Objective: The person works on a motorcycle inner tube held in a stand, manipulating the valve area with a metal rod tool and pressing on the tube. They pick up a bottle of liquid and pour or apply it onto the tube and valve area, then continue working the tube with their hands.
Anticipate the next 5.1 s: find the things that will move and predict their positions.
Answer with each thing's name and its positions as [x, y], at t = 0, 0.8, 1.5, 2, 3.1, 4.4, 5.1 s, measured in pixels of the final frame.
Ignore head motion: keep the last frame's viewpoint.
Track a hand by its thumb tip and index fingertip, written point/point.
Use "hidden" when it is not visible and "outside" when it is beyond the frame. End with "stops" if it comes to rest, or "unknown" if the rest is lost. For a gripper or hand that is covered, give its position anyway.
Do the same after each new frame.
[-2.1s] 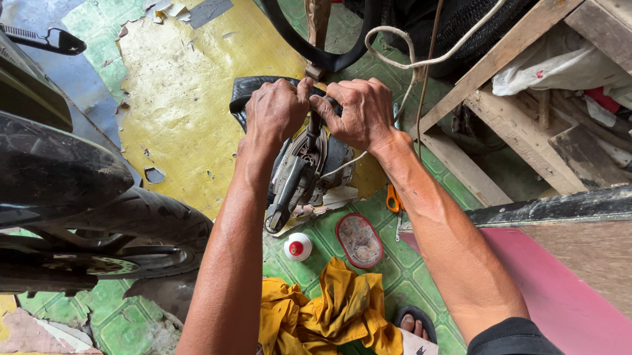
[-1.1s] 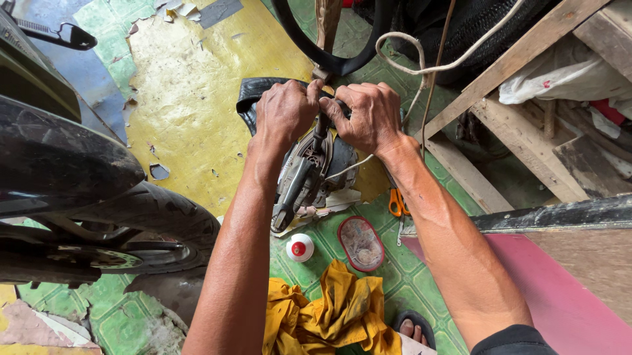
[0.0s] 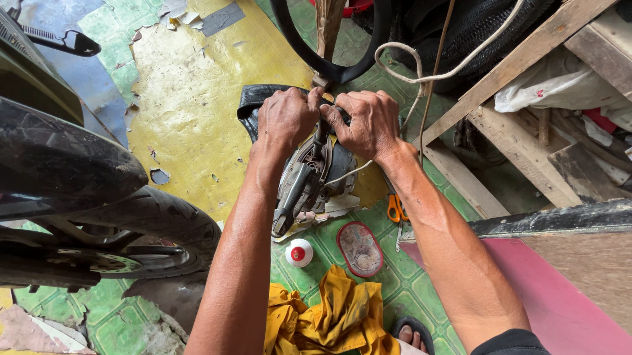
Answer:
white squeeze bottle with red cap: [298, 253] [298, 253] [298, 253] [298, 253] [298, 253] [299, 257] [346, 231]
right hand: [321, 109]/[341, 114] [321, 110]/[342, 115] [322, 110]/[342, 115] [322, 109]/[341, 115] [322, 109]/[342, 114] [297, 273]/[295, 238] [349, 230]/[339, 237]

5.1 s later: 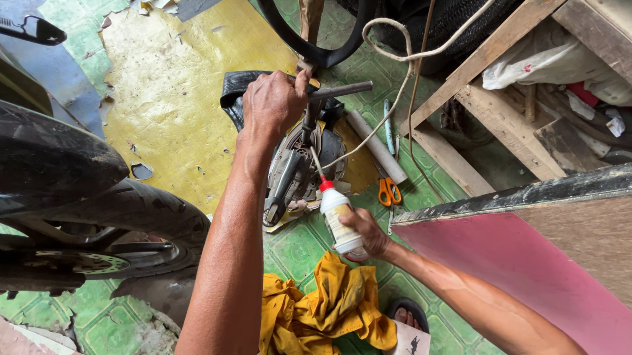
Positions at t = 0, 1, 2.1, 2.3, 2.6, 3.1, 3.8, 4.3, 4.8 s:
white squeeze bottle with red cap: [339, 217] [339, 225] [285, 254] stops
right hand: [342, 217]/[331, 224] [337, 231]/[338, 222] [316, 161]/[314, 160] [316, 71]/[328, 70] [309, 80]/[329, 99] [315, 76]/[327, 96] stops

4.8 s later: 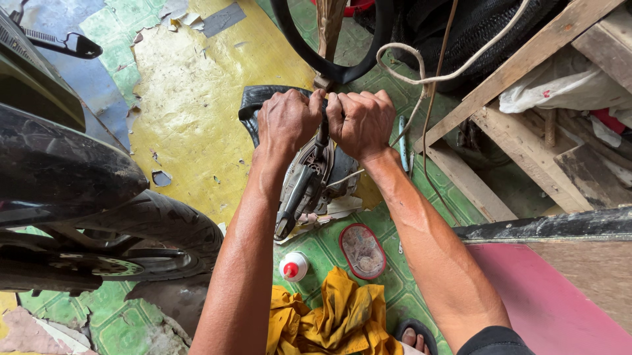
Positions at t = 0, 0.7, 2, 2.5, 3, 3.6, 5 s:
white squeeze bottle with red cap: [293, 267] [293, 267] [293, 267] [293, 267] [293, 267] [324, 250] [370, 184]
left hand: [321, 90]/[302, 114] [321, 89]/[302, 112] [323, 90]/[307, 111] [329, 91]/[313, 112] [335, 88]/[318, 111] [329, 93]/[311, 114] [322, 92]/[308, 115]
right hand: [331, 95]/[341, 114] [332, 95]/[341, 113] [333, 95]/[346, 106] [357, 31]/[363, 39] [328, 279]/[315, 233] [317, 268]/[318, 238] [367, 203]/[387, 186]

